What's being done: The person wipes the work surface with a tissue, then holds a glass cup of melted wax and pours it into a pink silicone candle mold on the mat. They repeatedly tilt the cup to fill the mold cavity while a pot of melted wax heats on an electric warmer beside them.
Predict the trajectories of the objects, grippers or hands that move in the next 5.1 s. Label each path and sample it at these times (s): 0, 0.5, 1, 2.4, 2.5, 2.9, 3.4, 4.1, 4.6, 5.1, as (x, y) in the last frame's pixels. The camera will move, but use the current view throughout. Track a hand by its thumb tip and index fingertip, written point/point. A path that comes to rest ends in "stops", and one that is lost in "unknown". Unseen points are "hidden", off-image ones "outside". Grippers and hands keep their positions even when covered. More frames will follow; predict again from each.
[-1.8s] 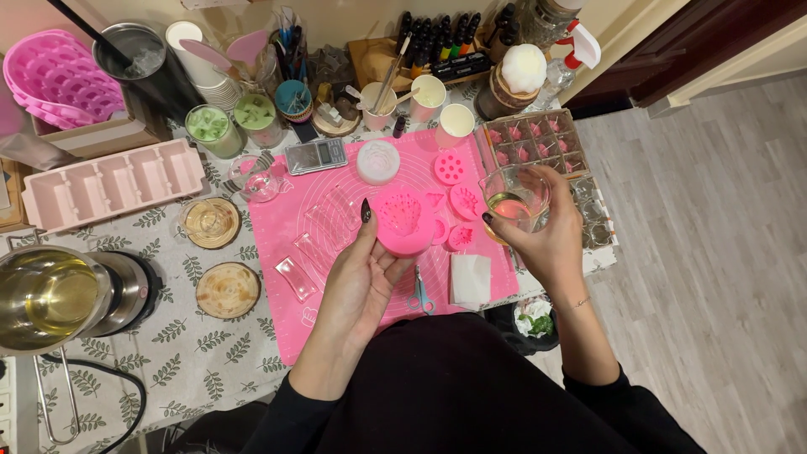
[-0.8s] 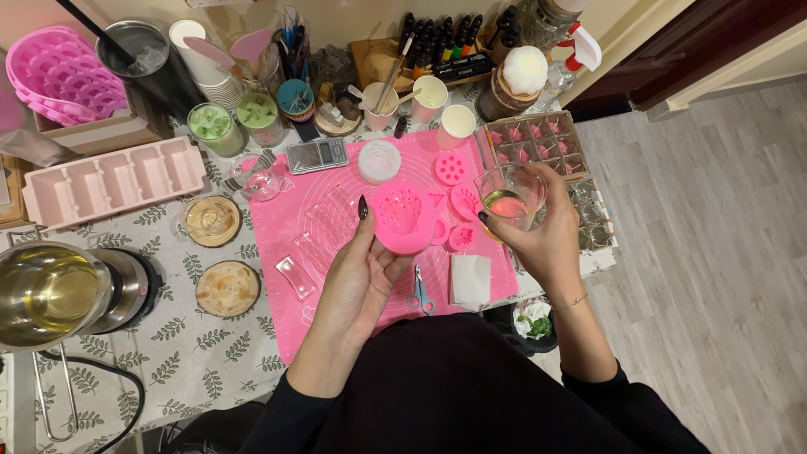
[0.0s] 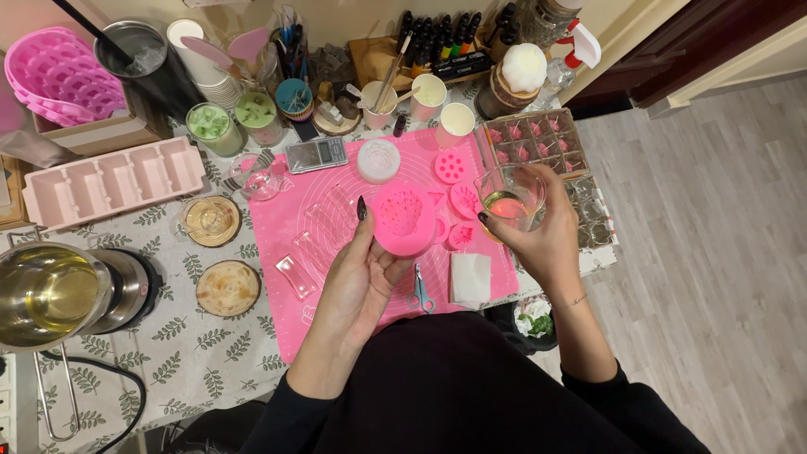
round pink silicone mold with dimpled cavity: (402, 218) (400, 219) (392, 220) (392, 220) (392, 220) (390, 221) stops
left hand: (363, 215)/(397, 211) (362, 219)/(395, 214) (356, 220)/(387, 218) (356, 221)/(386, 218) (357, 221)/(385, 219) (357, 224)/(380, 220) stops

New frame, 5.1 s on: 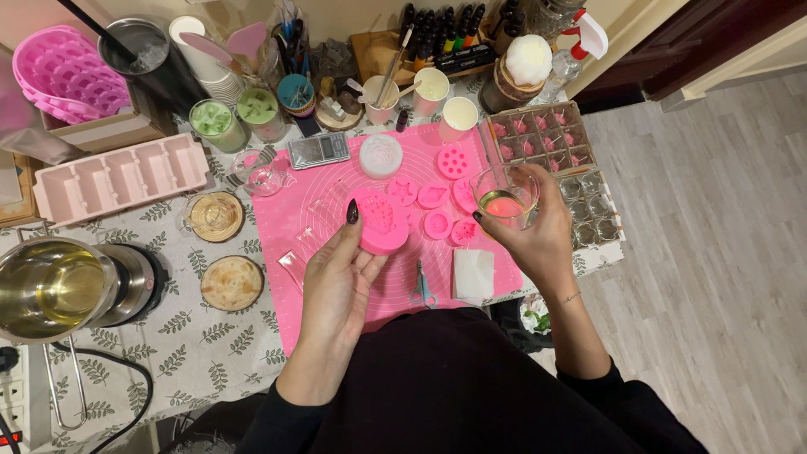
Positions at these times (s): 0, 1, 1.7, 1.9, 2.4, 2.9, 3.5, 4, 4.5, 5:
round pink silicone mold with dimpled cavity: (380, 221) (380, 221) (380, 221) (379, 221) (374, 210) (372, 193) stops
left hand: (353, 223)/(373, 218) (347, 221)/(374, 217) (347, 223)/(372, 217) (346, 222)/(372, 217) (337, 212)/(366, 203) (330, 191)/(365, 177) (326, 188)/(363, 172) (324, 187)/(360, 171) (329, 190)/(366, 177) (328, 191)/(364, 177)

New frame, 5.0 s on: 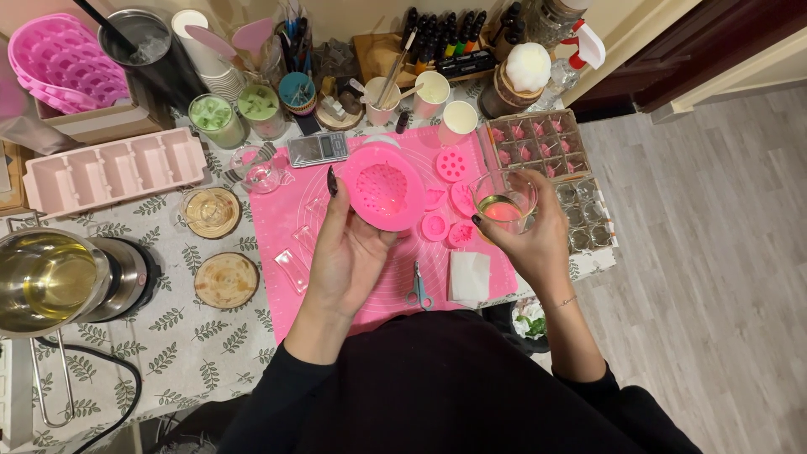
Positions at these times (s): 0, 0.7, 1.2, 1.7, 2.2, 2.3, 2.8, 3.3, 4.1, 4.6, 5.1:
round pink silicone mold with dimpled cavity: (383, 188) (401, 201) (402, 205) (402, 206) (382, 201) (381, 200) (375, 195) (364, 193) (342, 194) stops
left hand: (334, 187)/(370, 174) (353, 194)/(394, 183) (354, 197)/(398, 186) (354, 201)/(402, 195) (337, 205)/(372, 190) (335, 205)/(370, 189) (334, 206)/(366, 198) (330, 203)/(359, 188) (318, 204)/(337, 198) (318, 206)/(336, 198) (322, 201)/(343, 193)
right hand: (483, 223)/(521, 172) (482, 223)/(521, 172) (480, 222)/(520, 171) (477, 224)/(516, 172) (478, 227)/(513, 175) (478, 226)/(516, 175) (478, 226)/(516, 175) (474, 226)/(509, 174) stops

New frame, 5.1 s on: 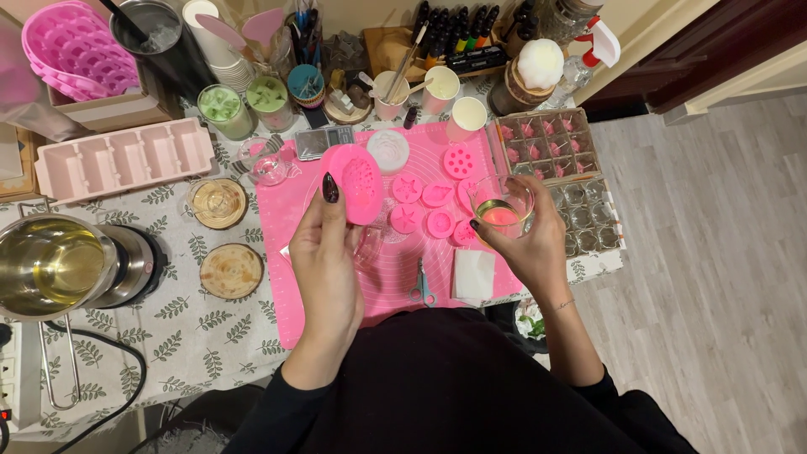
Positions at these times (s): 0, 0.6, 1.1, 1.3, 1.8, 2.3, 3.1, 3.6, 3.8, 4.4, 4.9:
round pink silicone mold with dimpled cavity: (354, 184) (355, 189) (360, 192) (359, 193) (364, 196) (369, 200) (374, 201) (374, 205) (375, 206) (380, 210) (374, 206)
left hand: (332, 193)/(352, 186) (335, 196)/(355, 194) (335, 198)/(355, 196) (334, 198)/(354, 197) (332, 202)/(355, 196) (332, 201)/(360, 196) (329, 201)/(371, 196) (333, 205)/(363, 211) (333, 205)/(361, 212) (334, 204)/(370, 202) (334, 206)/(370, 203)

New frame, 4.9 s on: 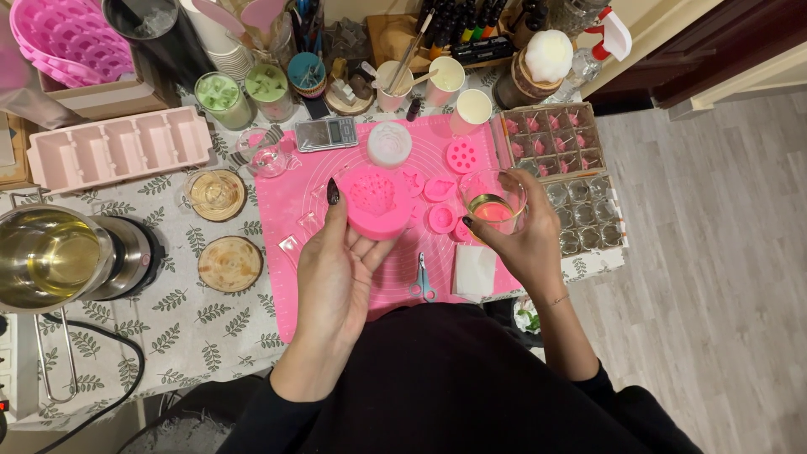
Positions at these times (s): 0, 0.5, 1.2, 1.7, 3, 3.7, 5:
round pink silicone mold with dimpled cavity: (376, 202) (357, 190) (332, 191) (333, 185) (341, 201) (352, 205) (360, 203)
clear glass cup of melted wax: (493, 202) (469, 200) (423, 202) (442, 204) (439, 209) stops
left hand: (335, 201)/(371, 198) (324, 190)/(352, 184) (295, 183)/(329, 191) (296, 183)/(326, 194) (309, 196)/(331, 191) (315, 197)/(341, 192) (312, 193)/(352, 180)
right hand: (471, 223)/(508, 172) (447, 218)/(482, 163) (404, 228)/(433, 168) (425, 226)/(451, 170) (420, 233)/(450, 176) (420, 233)/(449, 175) (418, 239)/(449, 181)

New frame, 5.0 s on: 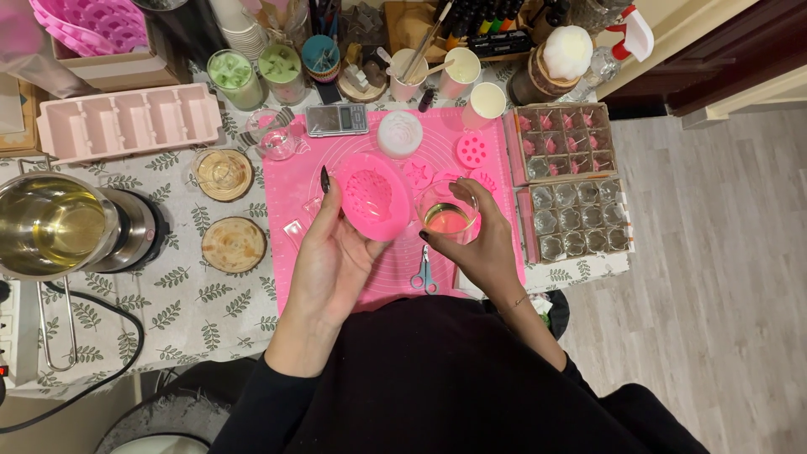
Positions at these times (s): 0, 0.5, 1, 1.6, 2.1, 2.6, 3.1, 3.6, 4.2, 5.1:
round pink silicone mold with dimpled cavity: (372, 197) (374, 201) (371, 196) (369, 182) (366, 178) (375, 196) (367, 201) stops
left hand: (325, 182)/(366, 172) (326, 184)/(368, 173) (318, 184)/(361, 175) (320, 178)/(350, 164) (314, 176)/(358, 159) (335, 188)/(368, 190) (333, 198)/(359, 193) (337, 200)/(365, 195) (333, 203)/(357, 194) (332, 203)/(359, 193)

